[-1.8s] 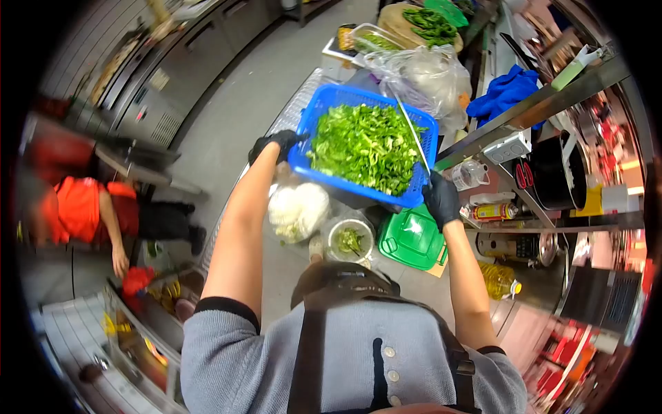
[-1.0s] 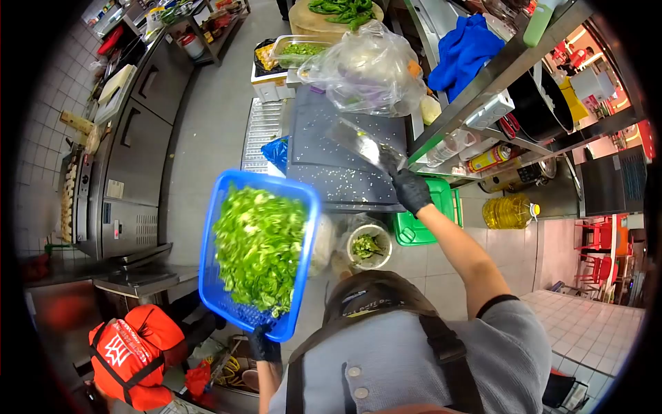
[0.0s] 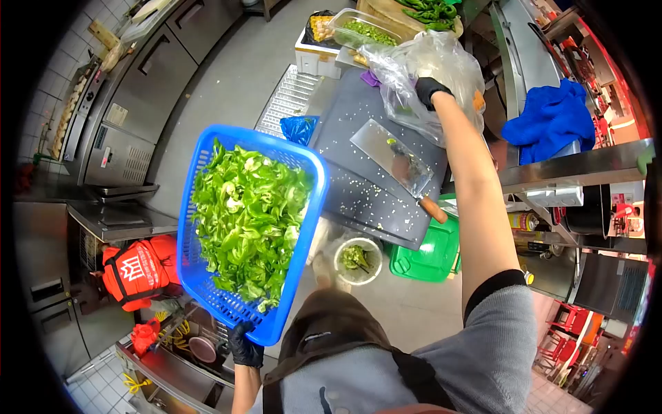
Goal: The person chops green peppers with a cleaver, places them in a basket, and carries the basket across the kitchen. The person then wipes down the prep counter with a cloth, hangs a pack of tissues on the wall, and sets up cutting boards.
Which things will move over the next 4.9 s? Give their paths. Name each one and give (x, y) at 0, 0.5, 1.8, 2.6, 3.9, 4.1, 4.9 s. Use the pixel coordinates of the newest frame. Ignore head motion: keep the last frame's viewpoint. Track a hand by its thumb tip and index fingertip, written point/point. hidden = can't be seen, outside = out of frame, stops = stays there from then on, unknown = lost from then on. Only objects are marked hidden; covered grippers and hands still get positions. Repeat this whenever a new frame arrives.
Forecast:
blue plastic basket of chopped peppers: (251, 230) (269, 225) (383, 176) (334, 173) (346, 170) (346, 170) (384, 147)
cleaver with wooden handle: (393, 159) (393, 159) (393, 159) (393, 159) (393, 159) (406, 181) (453, 274)
large clear bag of mixed vegetables: (432, 85) (425, 81) (474, 111) stops
left hand: (250, 327)/(244, 305) (244, 326)/(231, 298) (380, 221)/(360, 191) (382, 236)/(389, 211) (377, 237)/(390, 226) (380, 233)/(387, 226) (412, 210)/(417, 200)
right hand: (421, 93)/(420, 92) (418, 89)/(421, 82) (427, 200)/(420, 195) (407, 159)/(407, 155) (451, 196)/(462, 188) (425, 208)/(431, 196) (466, 335)/(475, 315)

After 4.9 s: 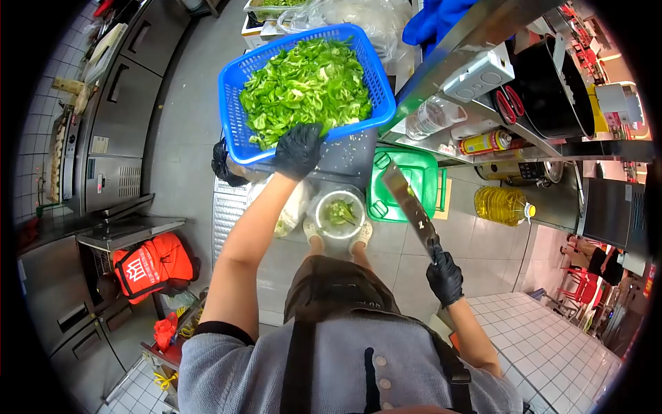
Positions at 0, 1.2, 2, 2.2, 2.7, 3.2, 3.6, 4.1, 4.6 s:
cleaver with wooden handle: (408, 202) (372, 263) (269, 213) (263, 187) (271, 117) (356, 97) (338, 83) (291, 88) (277, 89)
small piece of green pepper: hidden (352, 272) (317, 184) (300, 156) hidden hidden hidden hidden hidden
left hand: (321, 138)/(321, 126) (346, 278)/(352, 274) (324, 235)/(328, 219) (309, 208)/(313, 199) (263, 120)/(269, 118) (286, 53)/(297, 48) (291, 64)/(292, 55) (253, 142)/(249, 120) (247, 146)/(246, 139)
right hand: (434, 268)/(438, 243) (400, 308)/(401, 292) (369, 265)/(352, 245) (359, 235)/(339, 207) (340, 187)/(327, 149) (350, 185)/(350, 172) (337, 174)/(339, 156) (339, 180)/(339, 164) (335, 184)/(330, 167)

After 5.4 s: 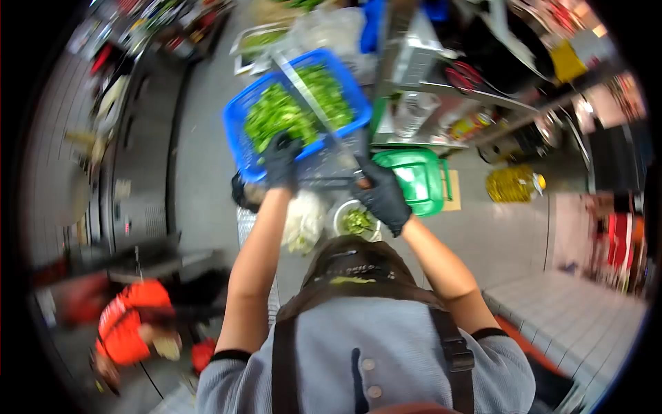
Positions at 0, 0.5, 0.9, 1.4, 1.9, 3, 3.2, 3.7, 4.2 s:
cleaver with wooden handle: (308, 103) (280, 114) (260, 134) (261, 168) (302, 121) (310, 165) (312, 164) (454, 216) (523, 232)
left hand: (297, 141)/(291, 134) (282, 140)/(273, 135) (275, 140)/(277, 134) (280, 152)/(290, 145) (259, 130)/(253, 129) (248, 143)/(247, 139) (244, 141)/(248, 139) (288, 176)/(286, 171) (430, 189)/(427, 189)
right hand: (348, 185)/(350, 155) (333, 179)/(327, 155) (341, 178)/(320, 148) (346, 180)/(316, 158) (360, 162)/(346, 139) (379, 178)/(361, 164) (375, 177)/(359, 163) (457, 265)/(465, 247) (515, 259)/(518, 254)

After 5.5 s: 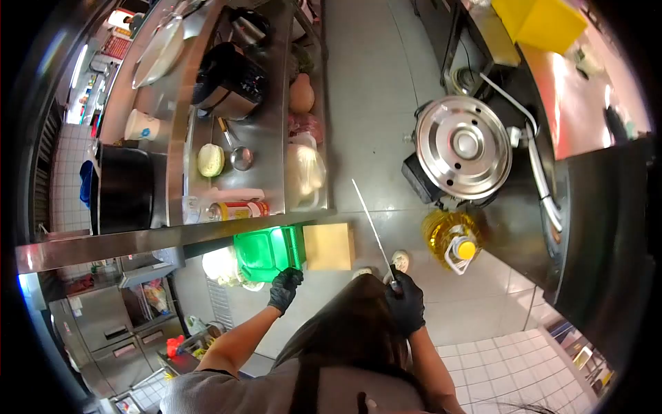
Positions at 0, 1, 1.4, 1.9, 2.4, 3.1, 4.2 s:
cleaver with wooden handle: (371, 223) (361, 6) outside (375, 18) (377, 42) (383, 38) (385, 39)
left hand: (295, 274)/(299, 275) (281, 75)/(287, 74) (303, 48)/(307, 55) (318, 63)/(315, 66) (297, 59)/(292, 58) (289, 49)/(285, 47) (320, 53)/(320, 54)
right hand: (389, 288)/(394, 269) (358, 26)/(365, 36) (368, 5)/(370, 9) (376, 22)/(378, 26) (378, 44)/(380, 44) (382, 40)/(386, 42) (384, 40)/(388, 42)

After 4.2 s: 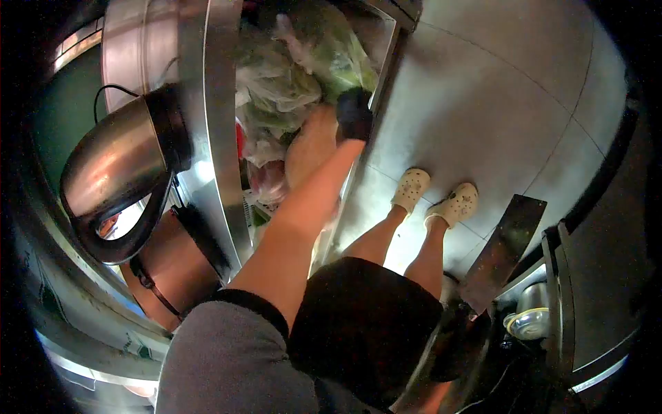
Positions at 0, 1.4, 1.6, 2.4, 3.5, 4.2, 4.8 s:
cleaver with wooden handle: (505, 252) (501, 375) outside hidden (219, 398) (243, 393) (226, 362)
clear bag of green peppers: (331, 52) (409, 104) (454, 217) (297, 288) (256, 406) (279, 394) (280, 381)
left hand: (367, 98)/(367, 95) (319, 113)/(303, 102) (293, 209)/(298, 181) (292, 338)/(298, 324) outside (277, 413)/(276, 413) (277, 398)/(277, 399)
right hand: (462, 316)/(475, 305) outside outside unknown

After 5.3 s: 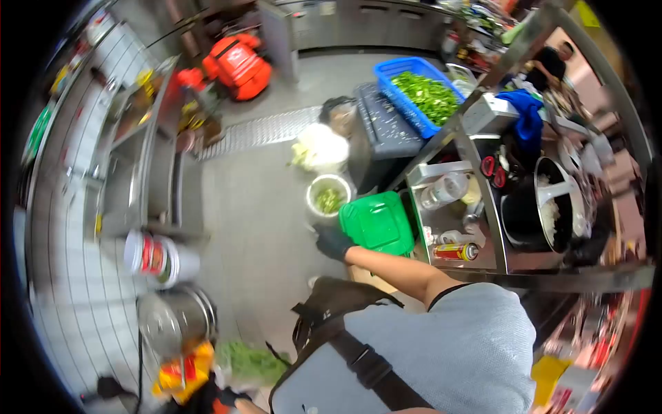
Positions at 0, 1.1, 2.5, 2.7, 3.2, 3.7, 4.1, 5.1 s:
cleaver with wooden handle: hidden (380, 63) (380, 63) (379, 79) (330, 199) (311, 366) outside (532, 376)
clear bag of green peppers: (248, 364) (207, 154) (253, 79) (258, 79) (262, 94) (319, 169) (456, 354) (528, 334)
left hand: (218, 376)/(214, 372) (180, 150)/(181, 151) (243, 64)/(241, 65) (249, 65)/(249, 65) (269, 69)/(267, 72) (346, 119)/(357, 101) (486, 332)/(499, 325) (546, 317)/(549, 314)
right hand: (322, 239)/(317, 230) (379, 81)/(376, 81) (375, 71)/(377, 69) (374, 90)/(374, 90) (301, 223)/(300, 221) (273, 369)/(280, 370) outside (508, 398)/(515, 394)

